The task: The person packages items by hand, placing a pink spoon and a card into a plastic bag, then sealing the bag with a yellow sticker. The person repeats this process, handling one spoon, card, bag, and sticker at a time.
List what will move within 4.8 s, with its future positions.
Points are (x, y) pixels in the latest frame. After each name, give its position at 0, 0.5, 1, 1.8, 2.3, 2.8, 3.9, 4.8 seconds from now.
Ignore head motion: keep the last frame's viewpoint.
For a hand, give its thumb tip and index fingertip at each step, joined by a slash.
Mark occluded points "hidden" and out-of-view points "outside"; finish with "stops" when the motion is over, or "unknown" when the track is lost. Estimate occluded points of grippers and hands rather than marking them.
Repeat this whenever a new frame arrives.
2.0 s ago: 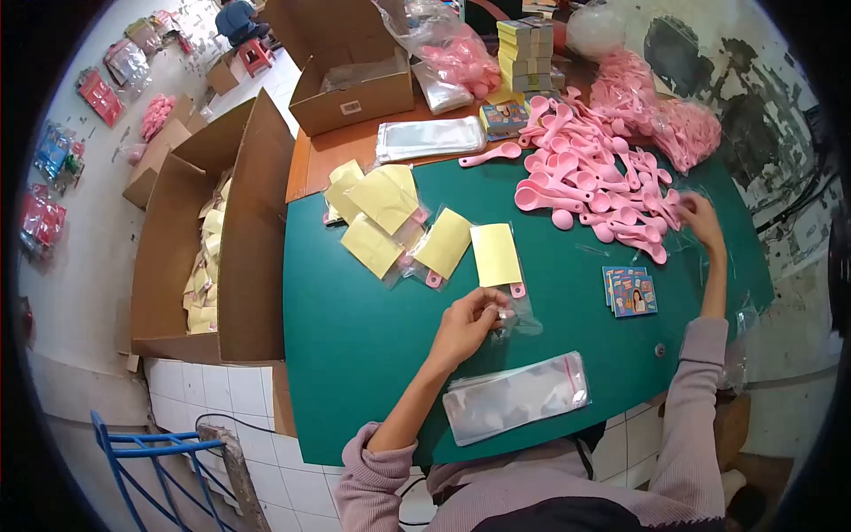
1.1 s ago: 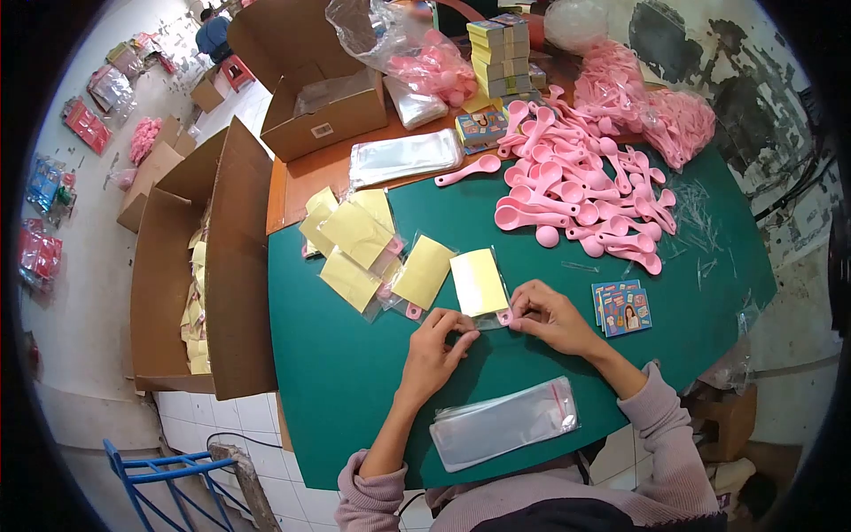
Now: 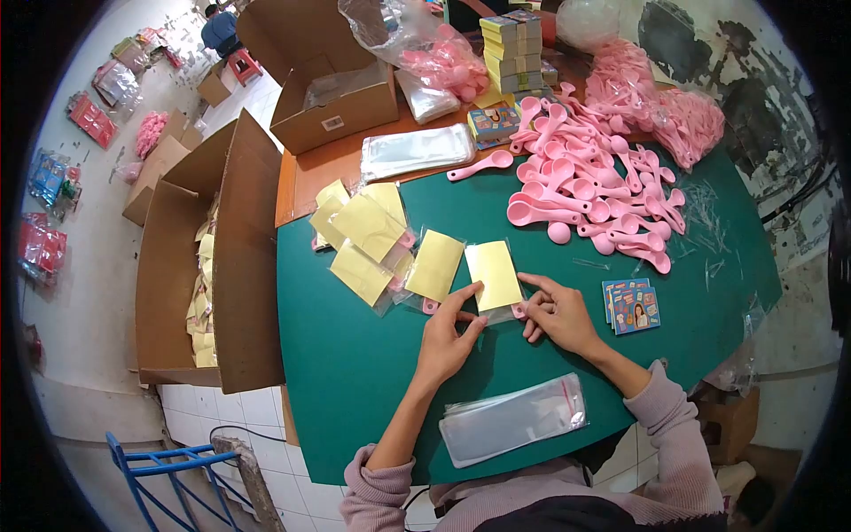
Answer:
bagged pink spoon with yellow-backed card: (495, 279) (420, 250) (394, 228) (384, 229) stops
pile of yellow packets: (372, 246) (372, 246) (340, 223) (334, 233) stops
pink plastic spoon: hidden hidden hidden (537, 227) (557, 345) (531, 359) (485, 381) (483, 380)
clear plastic bag: hidden hidden hidden (516, 412) (513, 385) (522, 367) (520, 354) (507, 361)
picture card with yellow back: (636, 309) (636, 309) (636, 309) (636, 309) (636, 309) (636, 309) (644, 304) (554, 352)
left hand: (483, 320)/(477, 285) (437, 294)/(409, 261) (402, 273)/(378, 240) (520, 390)/(515, 382) (507, 366)/(506, 347) (510, 358)/(516, 349) (501, 336)/(516, 345) (503, 341)/(507, 345)
right hand: (520, 308)/(518, 280) (527, 306)/(518, 298) (551, 244)/(550, 224) (563, 236)/(555, 225) (575, 326)/(603, 308) (548, 337)/(568, 320) (662, 293)/(669, 280) (589, 338)/(590, 330)

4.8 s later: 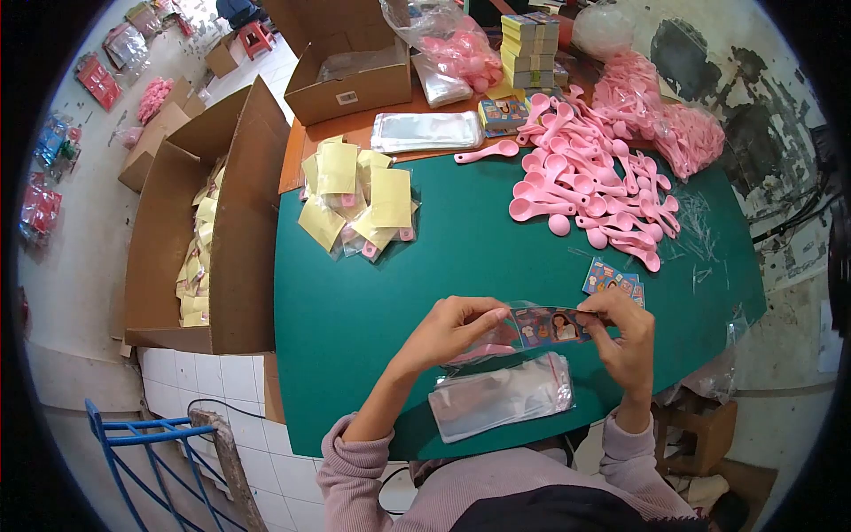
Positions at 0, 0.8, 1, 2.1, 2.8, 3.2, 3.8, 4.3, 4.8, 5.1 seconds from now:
pink plastic spoon: (479, 352) (498, 363) (494, 338) (493, 300) (494, 312) (491, 314) (508, 319) (505, 322) (472, 308) hidden
clear plastic bag: (503, 335) (514, 348) (511, 335) (477, 285) (479, 293) (478, 294) (485, 288) (485, 289) (459, 270) (416, 206)
picture card with yellow back: (551, 327) (520, 334) (501, 324) (478, 264) (478, 275) (479, 275) (484, 283) (484, 283) (458, 266) (413, 203)
left hand: (501, 315)/(503, 321) (522, 340)/(509, 283) (474, 334)/(474, 289) (452, 328)/(428, 297) (454, 328)/(439, 290) (464, 337)/(476, 339) (476, 344)/(475, 330) (473, 328)/(464, 319) (451, 309)/(445, 275) (499, 355)/(491, 332)
right hand: (584, 316)/(586, 308) (523, 348)/(531, 334) (527, 329)/(547, 326) (477, 354)/(478, 336) (547, 353)/(551, 344) (625, 273)/(632, 246) (514, 331)/(516, 325) (512, 319)/(518, 317) (531, 298)/(528, 279) (556, 218)/(557, 205)

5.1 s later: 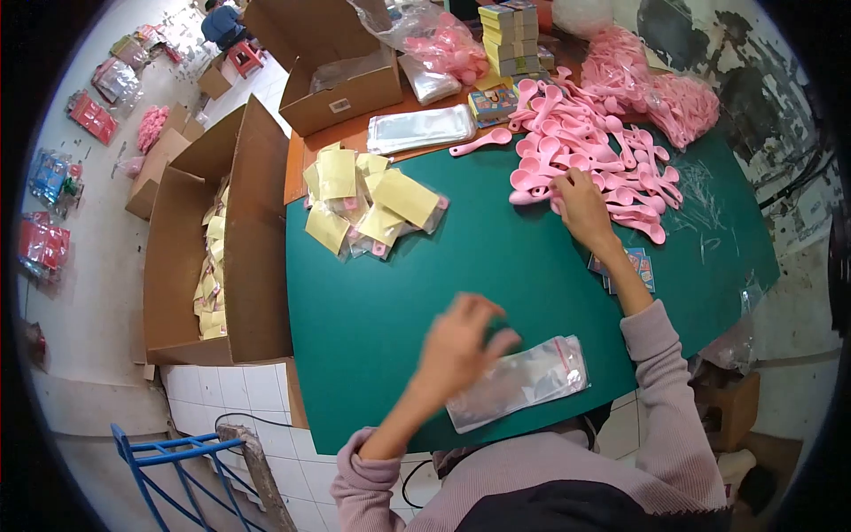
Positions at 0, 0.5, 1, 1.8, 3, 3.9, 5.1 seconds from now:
pink plastic spoon: (539, 196) (544, 236) (559, 313) (533, 305) (479, 337) (493, 340) (503, 341)
clear plastic bag: hidden (515, 365) (506, 345) (513, 329) (502, 306) (515, 325) (522, 327)
picture card with yellow back: (613, 258) (613, 258) (613, 258) (613, 258) (625, 259) (581, 285) (528, 317)
left hand: (507, 339)/(497, 316) (513, 344)/(506, 336) (507, 330)/(507, 328) (501, 319)/(501, 298) (490, 286)/(511, 289) (521, 301)/(529, 304) (506, 324)/(497, 276)
right hand: (555, 199)/(554, 186) (572, 230)/(569, 222) (580, 282)/(586, 275) (562, 278)/(569, 272) (631, 261)/(639, 243) (598, 278)/(586, 258) (543, 312)/(534, 301)

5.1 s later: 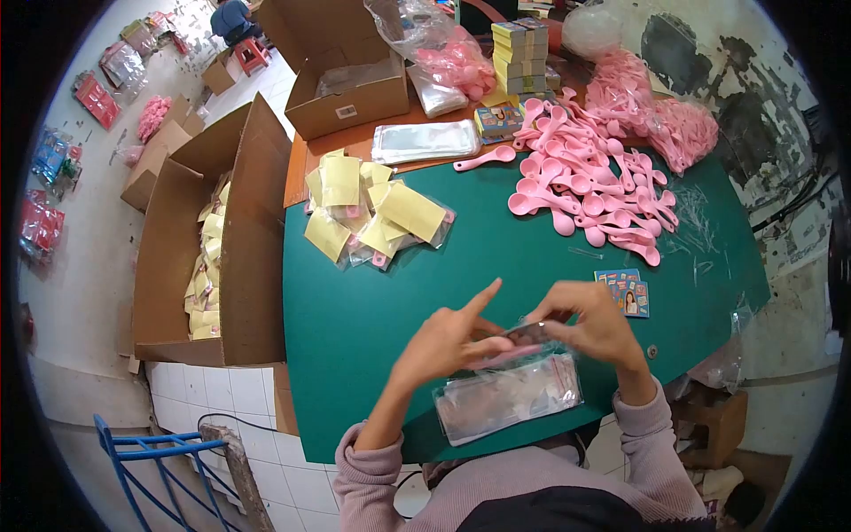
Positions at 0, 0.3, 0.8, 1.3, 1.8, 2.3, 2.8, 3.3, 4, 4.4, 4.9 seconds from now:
pink plastic spoon: (503, 356) (489, 328) (494, 314) (498, 301) (502, 290) (500, 294) (505, 280) (507, 286) (503, 289) (494, 289) hidden
clear plastic bag: (521, 343) (500, 315) (485, 252) (488, 254) (484, 269) (485, 273) (486, 264) (483, 264) (480, 266) (469, 265) (423, 224)
picture card with yellow back: (529, 334) (498, 305) (479, 238) (484, 241) (481, 258) (481, 258) (483, 251) (480, 257) (478, 259) (467, 259) (419, 220)
left hand: (505, 340)/(497, 292) (462, 324)/(464, 290) (463, 287)/(471, 277) (472, 302)/(462, 282) (480, 309)/(474, 280) (479, 306)/(488, 304) (482, 308)/(481, 292) (485, 308)/(478, 304) (479, 296)/(465, 293) (466, 293)/(461, 268) (516, 343)/(504, 313)
right hand: (543, 329)/(534, 319) (533, 310)/(534, 302) (503, 290)/(499, 264) (504, 321)/(502, 306) (492, 339)/(498, 330) (665, 245)/(667, 216) (512, 291)/(516, 283) (511, 281)/(516, 282) (513, 283)/(507, 270) (516, 273)/(505, 253) (551, 235)/(549, 216)

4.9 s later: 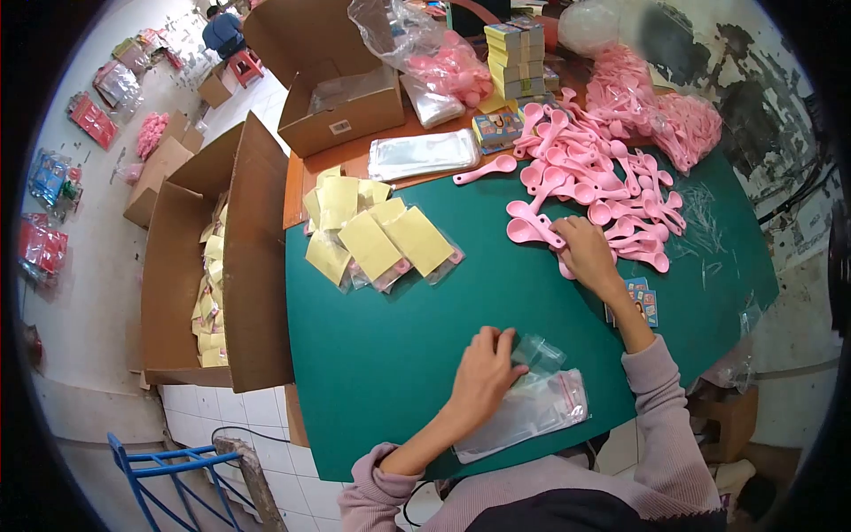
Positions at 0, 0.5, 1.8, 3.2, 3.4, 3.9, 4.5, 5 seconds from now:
pink plastic spoon: (539, 223) (547, 295) (496, 371) (475, 394) (478, 398) (499, 396) (508, 364) (524, 318)
clear plastic bag: (524, 363) (498, 369) (501, 351) (499, 368) (507, 378) (514, 382) (522, 357) (510, 298)
picture card with yellow back: (642, 307) (642, 307) (642, 307) (556, 351) (546, 370) (532, 359) (511, 349) (505, 280)
left hand: (522, 362)/(509, 333) (501, 349)/(499, 338) (498, 331)/(523, 338) (503, 344)/(515, 354) (510, 356)/(513, 371) (500, 360)/(488, 315) (478, 363)/(485, 352) (472, 323)/(480, 311)
right hand: (556, 248)/(553, 228) (567, 285)/(576, 252) (528, 340)/(523, 321) (585, 321)/(580, 308) (557, 350)/(555, 338) (524, 369)/(532, 360) (540, 350)/(547, 345) (529, 321)/(533, 300)

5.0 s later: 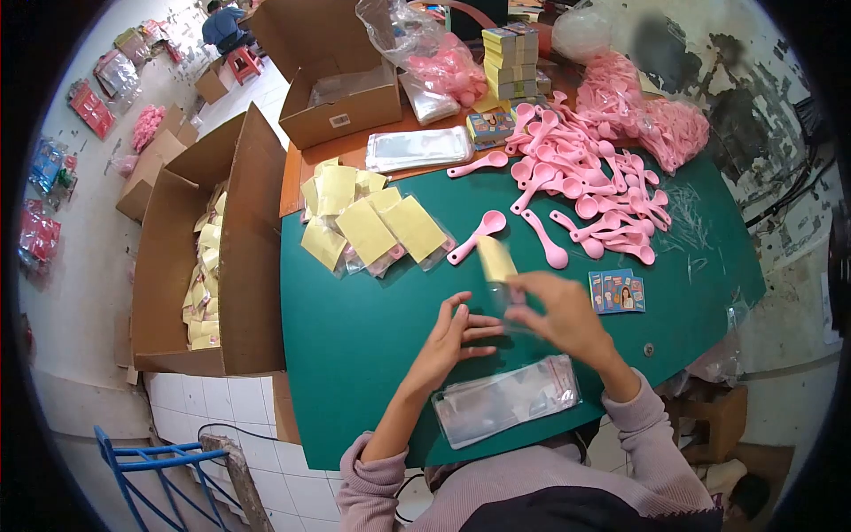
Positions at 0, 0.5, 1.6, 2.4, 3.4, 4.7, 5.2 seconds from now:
pink plastic spoon: (516, 295) (504, 303) (520, 313) (526, 314) (395, 222) stops
clear plastic bag: (503, 277) (489, 285) (506, 290) (506, 285) (376, 202) stops
picture card with yellow back: (497, 259) (488, 269) (503, 278) (504, 281) (374, 196) stops
pink plastic spoon: (476, 237) (476, 237) (476, 237) (476, 237) (506, 271) (522, 344) (476, 373)
clear plastic bag: hidden hidden hidden hidden (514, 394) (515, 350) (503, 345)
left hand: (465, 304)/(472, 295) (469, 337)/(460, 304) (484, 339)/(495, 334) (492, 325)/(483, 321) (526, 370)/(521, 357) (508, 346)/(521, 353) (495, 324)/(517, 332)
right hand: (520, 301)/(524, 281) (487, 351)/(489, 340) (520, 332)/(523, 310) (529, 308)/(535, 305) (522, 279)/(504, 266) (553, 339)/(556, 310) (635, 287)/(642, 267)

